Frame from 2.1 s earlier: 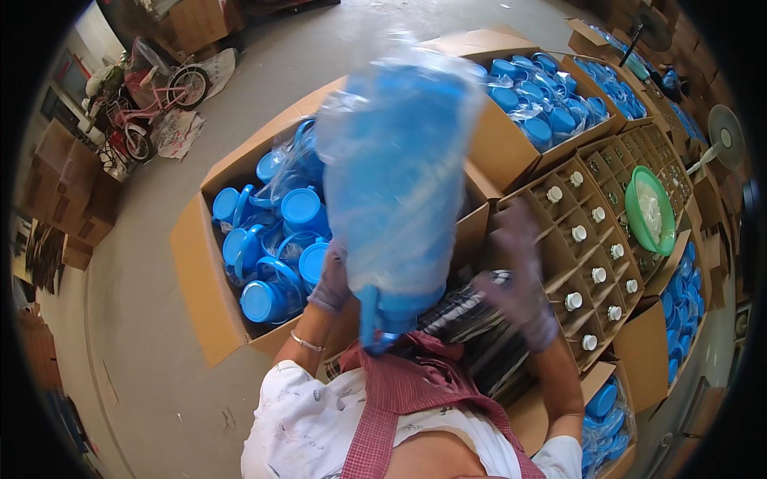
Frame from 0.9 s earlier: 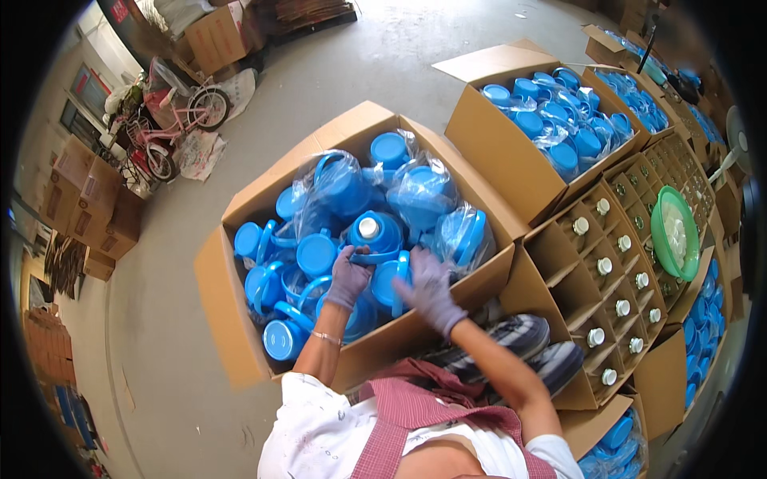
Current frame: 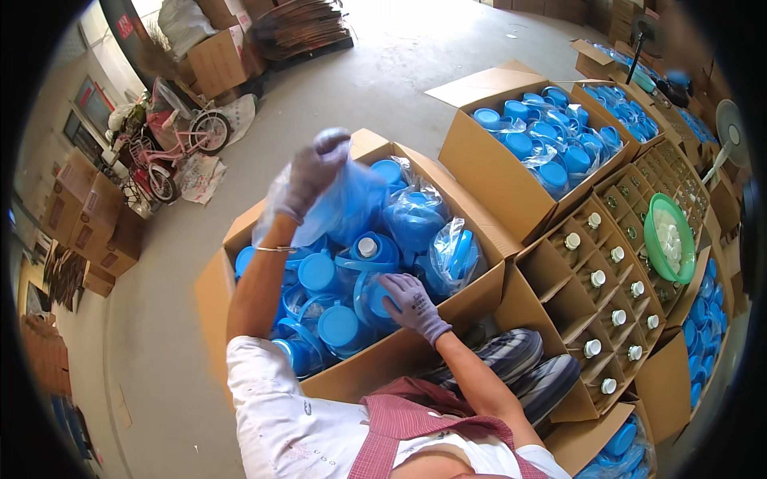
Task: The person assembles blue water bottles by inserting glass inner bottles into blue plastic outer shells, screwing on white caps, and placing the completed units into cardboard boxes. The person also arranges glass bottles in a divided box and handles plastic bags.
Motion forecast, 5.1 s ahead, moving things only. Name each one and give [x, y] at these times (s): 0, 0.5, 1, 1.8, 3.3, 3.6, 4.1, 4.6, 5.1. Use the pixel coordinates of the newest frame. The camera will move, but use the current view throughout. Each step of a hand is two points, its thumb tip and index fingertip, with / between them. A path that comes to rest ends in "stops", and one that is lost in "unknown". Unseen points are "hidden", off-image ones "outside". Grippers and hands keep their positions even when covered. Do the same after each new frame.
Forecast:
blue thermos body in plastic bag: [336, 206] [667, 319] [518, 383] [527, 395] [522, 392] [523, 388] [525, 396] [520, 389] [524, 378]
blue thermos cup lid: [326, 162] [658, 190] [592, 306] [613, 326] [363, 236] [367, 243] stops
blue thermos shoulder piece: hidden hidden [549, 330] [563, 344] [581, 335] [575, 330] [586, 335] [586, 332] [589, 318]
right hand: [384, 299]/[381, 277] [596, 368]/[604, 254] [480, 462]/[487, 439] [590, 320]/[577, 318] [616, 329]/[598, 308] [621, 321]/[607, 308] [618, 334]/[616, 317] [601, 327]/[608, 312] [613, 320]/[596, 305]

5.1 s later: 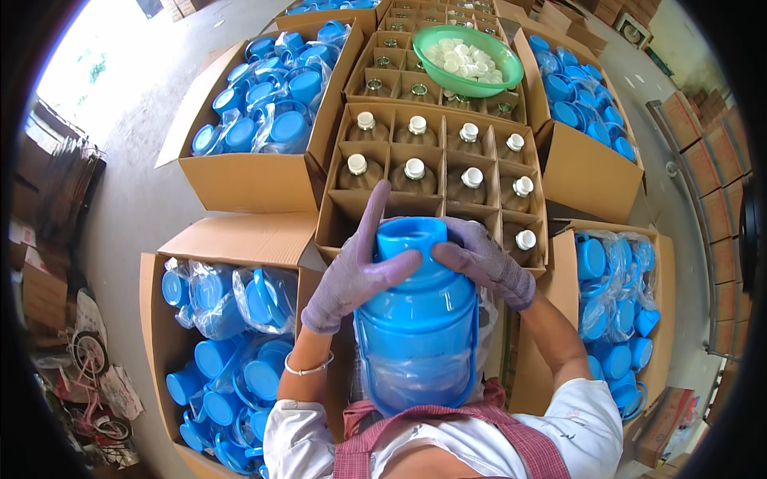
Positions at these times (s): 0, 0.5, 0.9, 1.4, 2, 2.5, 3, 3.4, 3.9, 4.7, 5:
blue thermos body in plastic bag: [417, 353] [411, 343] [415, 326] [415, 326] [415, 326] [415, 326] [415, 326] [415, 326] [415, 326] [423, 349] [426, 353]
blue thermos shoulder piece: [413, 263] [408, 244] [383, 200] [318, 213] [306, 122] [387, 120] [389, 134] [394, 86] [391, 98] [429, 252] [431, 263]
silvered glass liner with white stopper: [413, 178] [413, 178] [414, 171] [414, 159] [396, 137] [385, 134] [388, 140] [399, 138] [412, 206] [430, 211] [426, 224]
left hand: [414, 257]/[381, 193] [404, 231]/[380, 190] [391, 209]/[361, 156] [311, 224]/[303, 228] [261, 132]/[248, 110] [404, 126]/[340, 64] [401, 143]/[348, 74] [346, 97]/[335, 67] [318, 107]/[361, 109] [393, 266]/[393, 235] [412, 280]/[386, 243]
right hand: [439, 250]/[416, 229] [420, 237]/[419, 199] [402, 181]/[388, 154] [409, 153]/[415, 125] [392, 123]/[418, 62] [456, 112]/[434, 96] [445, 116]/[420, 96] [418, 99]/[433, 61] [454, 141]/[452, 88] [428, 233]/[434, 204] [445, 240]/[417, 211]

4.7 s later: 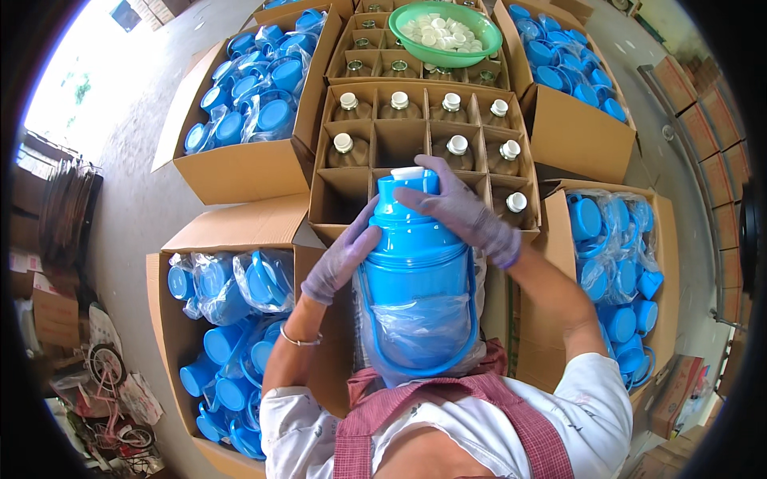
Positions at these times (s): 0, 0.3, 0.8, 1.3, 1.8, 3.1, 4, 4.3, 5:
blue thermos body in plastic bag: [418, 314] [421, 319] [437, 330] [445, 372] [441, 378] [435, 385] [422, 386] [419, 386] [419, 306]
blue thermos shoulder piece: [411, 216] [413, 228] [499, 260] [495, 315] [495, 325] [473, 330] [444, 309] [431, 318] [322, 366]
silvered glass liner with white stopper: [407, 175] [403, 189] [531, 209] [545, 276] [545, 291] [522, 292] [470, 278] [457, 282] hidden
left hand: [375, 230]/[377, 204] [396, 243]/[370, 211] [406, 292]/[413, 284] [466, 404]/[475, 376] [441, 372]/[448, 366] [433, 380]/[449, 368] [493, 380]/[529, 373] [471, 376]/[477, 363] [328, 285]/[336, 269]
right hand: [405, 195]/[414, 170] [421, 200]/[396, 177] [516, 232]/[514, 185] [532, 292]/[521, 215] [513, 300]/[490, 222] [489, 326]/[464, 259] [441, 293]/[423, 247] [431, 308]/[403, 257] [516, 279]/[509, 274]

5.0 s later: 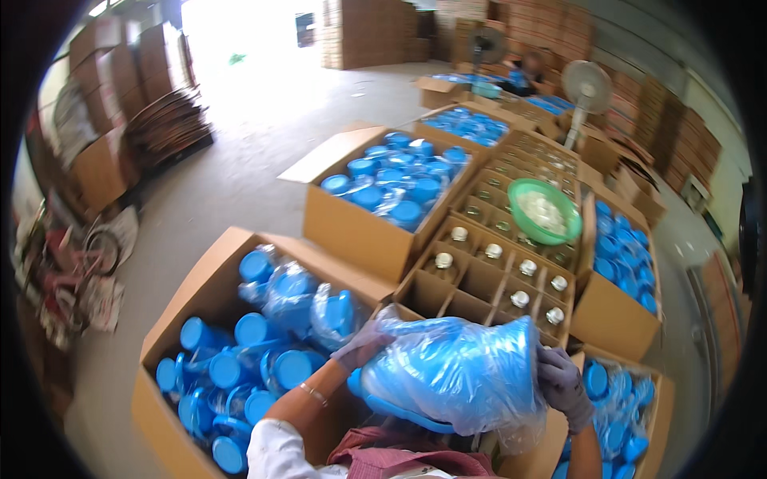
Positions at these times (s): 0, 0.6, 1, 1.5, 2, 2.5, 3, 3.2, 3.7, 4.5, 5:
blue thermos body in plastic bag: [461, 375] [458, 375] [485, 377] [233, 286] [215, 336] [237, 317] [237, 317] [237, 317] [237, 317] [237, 317] hidden
blue thermos shoulder piece: [369, 382] [366, 380] [379, 395] [270, 355] [203, 308] [233, 309] stops
silvered glass liner with white stopper: hidden hidden hidden [295, 393] [189, 295] [224, 306] [224, 306] [224, 306] [224, 306] [224, 306] hidden
blue thermos body in plastic bag: [255, 291] [255, 291] [255, 291] [255, 291] [255, 291] [255, 291] [262, 236] [292, 191] [432, 362] [434, 390] [442, 399]
blue thermos cup lid: [255, 267] [255, 267] [255, 267] [255, 267] [255, 267] [255, 267] [245, 166] [229, 109] [441, 275] [469, 295] [210, 275]
blue thermos shoulder piece: hidden hidden hidden hidden hidden hidden hidden hidden [441, 303] [467, 331] [474, 323]
left hand: [395, 339]/[403, 334] [399, 333]/[402, 329] [413, 362]/[410, 352] [245, 361]/[256, 347] [192, 337]/[198, 329] [258, 308]/[252, 294] [218, 189]/[218, 176] [237, 97]/[255, 81] [452, 250]/[469, 245] [471, 293]/[474, 276] [218, 283]/[198, 276]
right hand: [535, 378]/[533, 369] [527, 380]/[527, 369] [553, 356]/[559, 334] [329, 407]/[315, 349] [376, 366]/[370, 333] [387, 361]/[388, 342] [388, 343]/[386, 326] [435, 263]/[438, 230] [471, 380]/[475, 336] [515, 322]/[498, 300] [519, 310]/[504, 294]

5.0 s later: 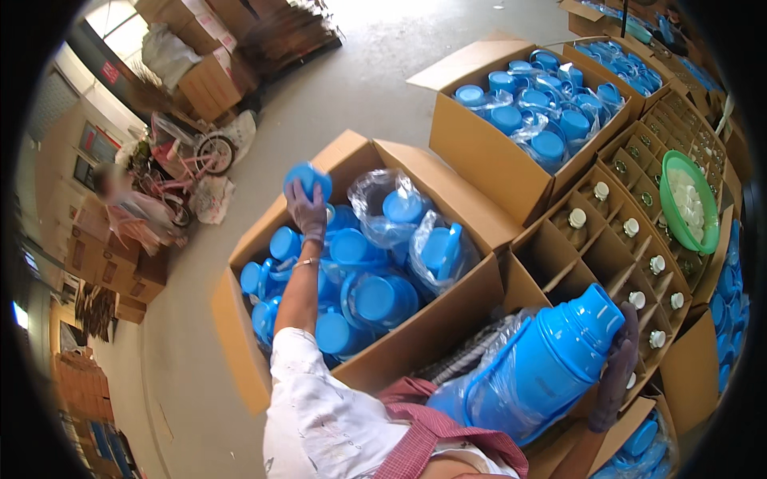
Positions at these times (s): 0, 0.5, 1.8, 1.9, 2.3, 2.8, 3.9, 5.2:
blue thermos body in plastic bag: [509, 389] [515, 385] [515, 378] [516, 377] [505, 381] [517, 382] [522, 375] [515, 363]
blue thermos cup lid: [308, 184] [323, 214] stops
blue thermos shoulder piece: [582, 326] [581, 317] [575, 313] [572, 315] [582, 326] [585, 325] [582, 315] [508, 224]
left hand: [318, 192]/[298, 182] [333, 221]/[310, 212] [501, 215]/[515, 211] [574, 284]/[589, 270] [584, 311]/[601, 286] [592, 308]/[583, 283] [590, 279]/[598, 270] [512, 233]/[497, 226]
right hand: [632, 340]/[627, 303] [614, 313]/[614, 288] [594, 300]/[613, 269] [595, 300]/[616, 268] [573, 376]/[564, 360] [619, 321]/[613, 290] [612, 310]/[622, 282] [561, 229]/[569, 205]

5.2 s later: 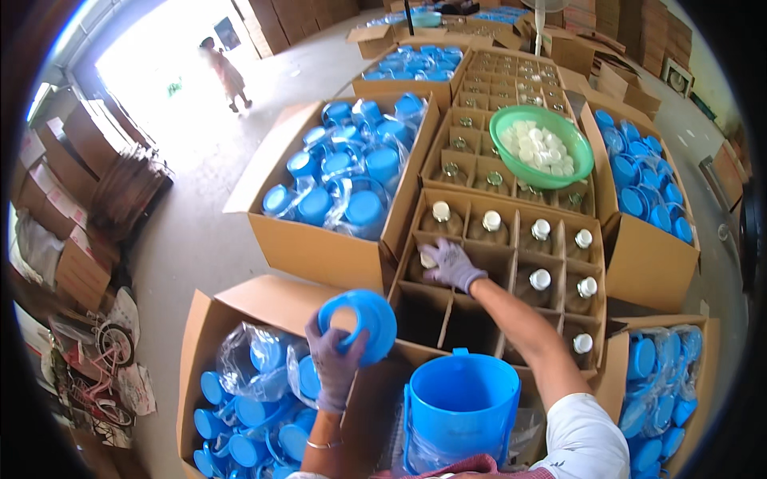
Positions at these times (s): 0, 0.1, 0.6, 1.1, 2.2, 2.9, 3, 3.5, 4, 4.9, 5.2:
blue thermos body in plastic bag: [461, 414] [461, 414] [461, 414] [461, 414] [461, 414] [461, 414] [461, 414] [461, 414] [455, 434] [463, 391] [470, 443]
blue thermos shoulder piece: [356, 327] [352, 332] [342, 325] [380, 240] [470, 229] [456, 244] [454, 225] [462, 197] [479, 362] [479, 357] [494, 406]
silvered glass liner with white stopper: [427, 265] [427, 266] [460, 239] [477, 258] [468, 250] [462, 272] [465, 270] [472, 331] [486, 327] [488, 325] [515, 384]
left hand: [364, 333]/[347, 335] [351, 338]/[337, 342] [305, 335]/[305, 320] [327, 256]/[318, 219] [479, 234]/[434, 161] [414, 244]/[400, 208] [416, 238]/[396, 202] [392, 194]/[431, 195] [433, 365]/[446, 351] [445, 359]/[454, 327] [456, 393]/[476, 366]
right hand: [426, 273]/[420, 246] [427, 277]/[422, 251] [468, 206]/[484, 157] [471, 237]/[504, 173] [519, 224]/[497, 220] [511, 228]/[493, 202] [506, 216]/[494, 185] [519, 246]/[527, 195] [521, 375]/[509, 354] [502, 356]/[507, 295] [515, 446]/[486, 370]

